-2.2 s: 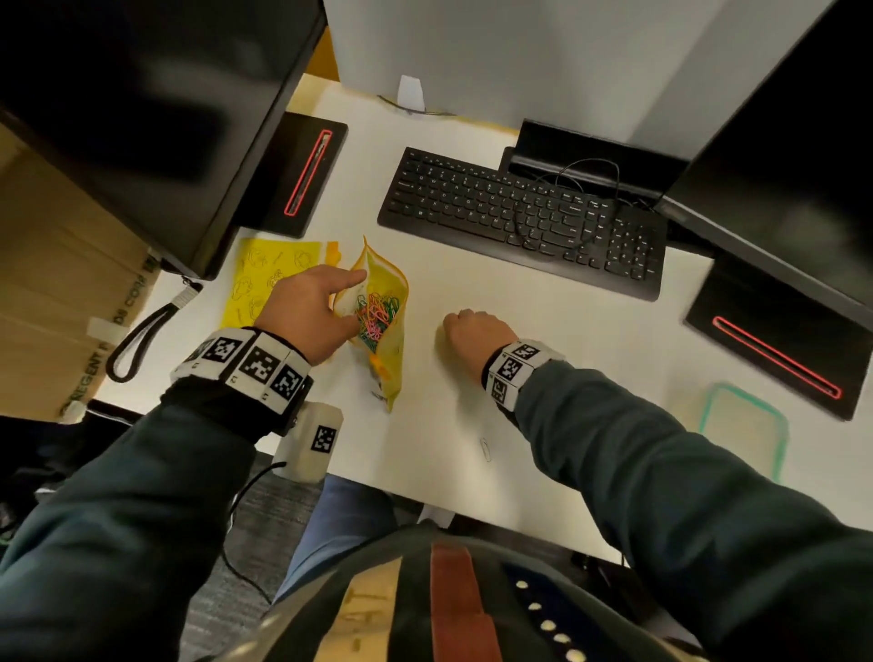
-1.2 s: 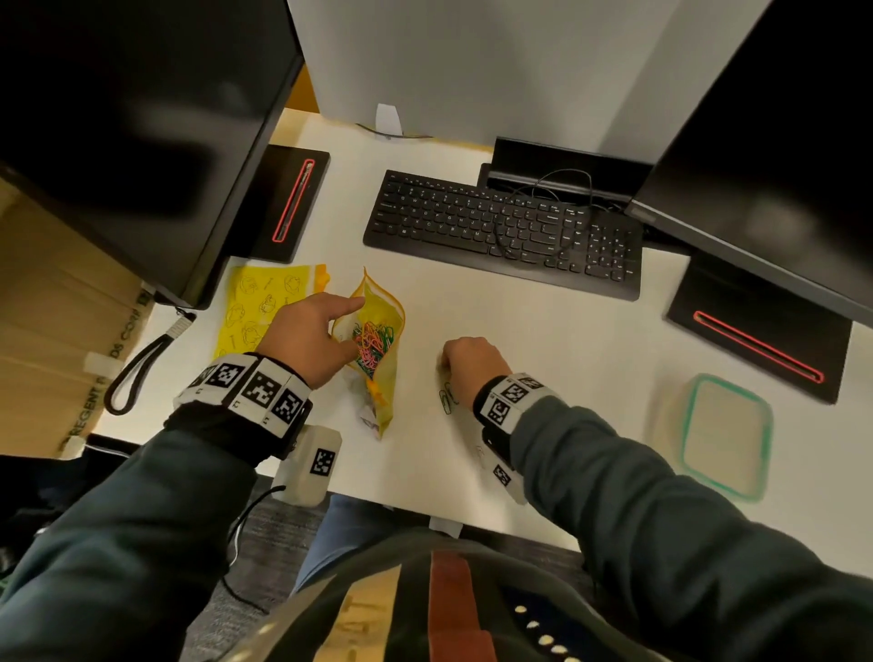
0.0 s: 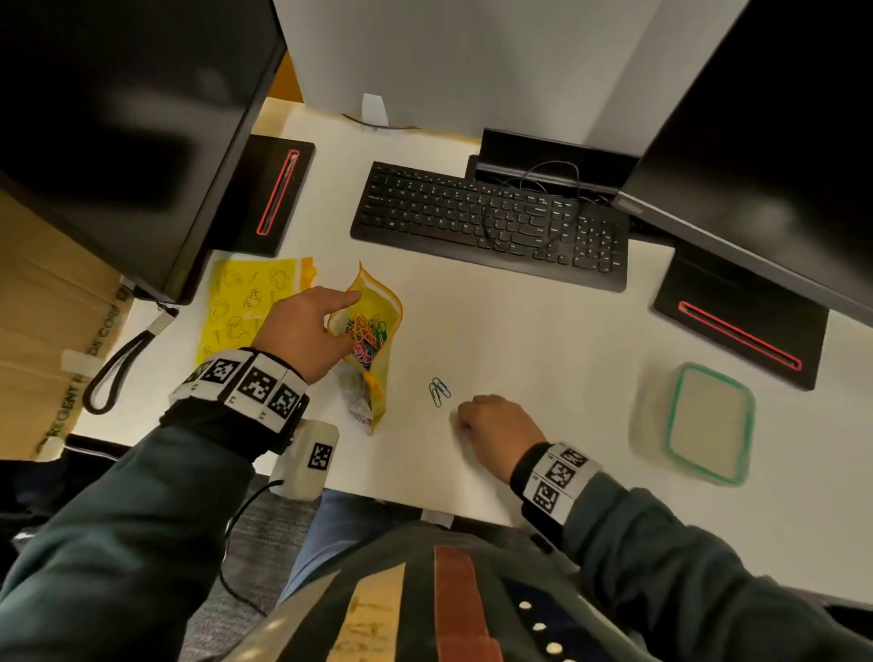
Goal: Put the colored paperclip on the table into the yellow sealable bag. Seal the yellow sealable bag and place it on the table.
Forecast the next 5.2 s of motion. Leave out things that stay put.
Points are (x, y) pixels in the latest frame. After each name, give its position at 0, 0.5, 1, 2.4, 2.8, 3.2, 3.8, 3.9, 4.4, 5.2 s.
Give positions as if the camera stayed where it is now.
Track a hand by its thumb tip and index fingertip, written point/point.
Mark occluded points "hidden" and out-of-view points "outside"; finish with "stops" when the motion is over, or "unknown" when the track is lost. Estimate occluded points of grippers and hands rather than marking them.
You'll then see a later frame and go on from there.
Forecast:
yellow zip bag of colored paperclips: (368, 344) (365, 344) (368, 345) (366, 343) (368, 343) (371, 342) (374, 338) (376, 339) (381, 340) (482, 309)
small bunch of colored paperclips: (439, 392) (439, 392) (439, 392) (439, 392) (443, 388) (442, 385) (431, 280) (409, 266) hidden hidden
left hand: (350, 335)/(356, 290) (346, 333)/(351, 288) (347, 333)/(354, 288) (346, 332)/(351, 287) (347, 332)/(355, 286) (352, 331)/(359, 285) (360, 327)/(367, 280) (364, 327)/(368, 280) (377, 325)/(363, 277) (502, 353)/(498, 330)
right hand: (474, 423)/(462, 423) (478, 392)/(470, 386) (462, 380)/(457, 376) (441, 328)/(426, 320) (456, 380)/(436, 382) (464, 389)/(449, 375) (438, 290)/(440, 293) (415, 281)/(418, 283) (399, 289)/(430, 313) (501, 356)/(497, 367)

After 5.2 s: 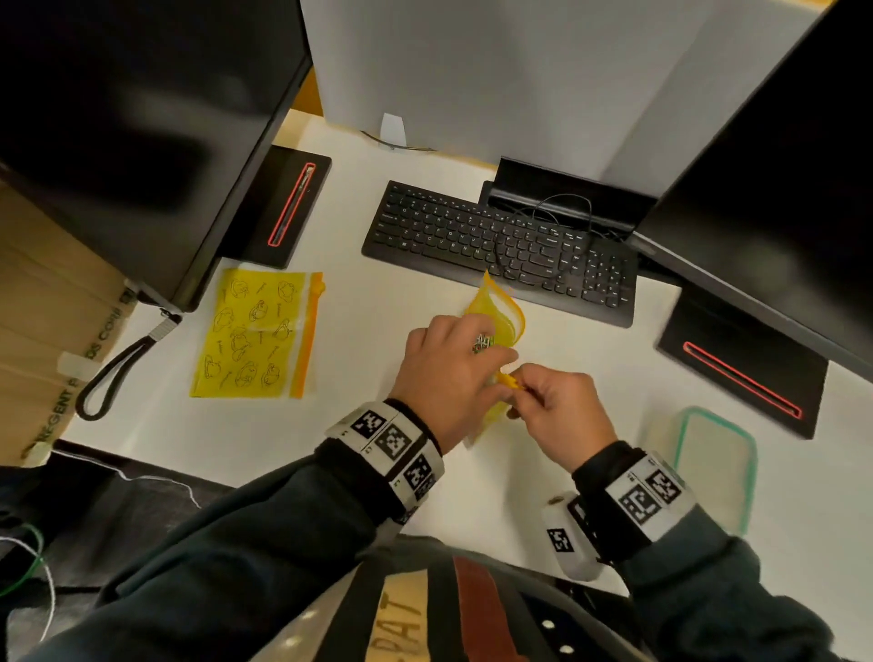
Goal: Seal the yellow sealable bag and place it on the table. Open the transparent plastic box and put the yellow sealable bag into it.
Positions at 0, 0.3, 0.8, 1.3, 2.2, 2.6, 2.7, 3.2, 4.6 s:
yellow zip bag of colored paperclips: (494, 341) (476, 315) (492, 342) (471, 288) stops
empty yellow patterned zip bag: (256, 334) (256, 334) (256, 334) (256, 334) (256, 334) (256, 334) (256, 334) (259, 311) (490, 385)
transparent plastic box: (709, 468) (709, 468) (709, 468) (699, 460) (489, 388) (481, 390) (477, 390) (490, 390) (490, 390)
clear lid with green rim: (715, 465) (715, 465) (715, 465) (703, 458) (479, 389) (472, 395) (469, 396) (528, 298) (594, 362)
left hand: (515, 390)/(510, 364) (516, 393)/(510, 384) (440, 289)/(434, 289) (456, 352)/(456, 331) (454, 327)/(420, 306) (457, 380)/(414, 384) (445, 375)/(411, 379) (321, 352)/(289, 315) (462, 393)/(491, 373)
right hand: (510, 389)/(507, 401) (519, 392)/(519, 411) (575, 338)/(566, 349) (671, 434)/(713, 413) (524, 376)/(538, 417) (488, 363)/(513, 393) (483, 366)/(510, 401) (574, 285)/(585, 331) (499, 372)/(481, 366)

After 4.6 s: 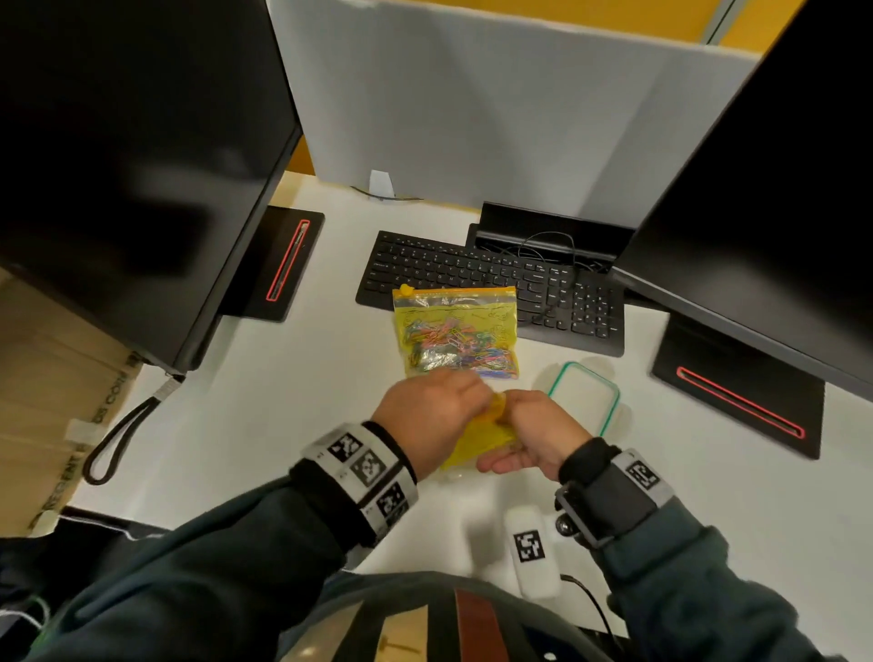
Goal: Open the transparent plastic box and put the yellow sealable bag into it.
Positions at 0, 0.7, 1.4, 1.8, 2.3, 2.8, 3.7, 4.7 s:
empty yellow patterned zip bag: (477, 431) (489, 433) (468, 409) (459, 406) (459, 406) (458, 408) (479, 417) (583, 383)
transparent plastic box: (461, 470) (486, 428) (468, 421) (460, 415) (460, 415) (461, 410) (476, 421) (582, 387)
clear lid with green rim: (582, 399) (584, 404) (473, 394) (460, 393) (462, 400) (461, 401) (478, 415) (589, 382)
left hand: (455, 438)/(480, 418) (488, 461)/(478, 433) (481, 448)/(469, 412) (427, 419)/(412, 384) (427, 389)/(411, 377) (427, 398)/(404, 391) (473, 464)/(469, 372) (418, 440)/(415, 411)
right hand: (491, 414)/(474, 409) (544, 466)/(559, 432) (521, 392)/(517, 390) (504, 384)/(514, 392) (507, 392)/(505, 379) (505, 388)/(528, 410) (500, 399)/(508, 429) (547, 404)/(595, 364)

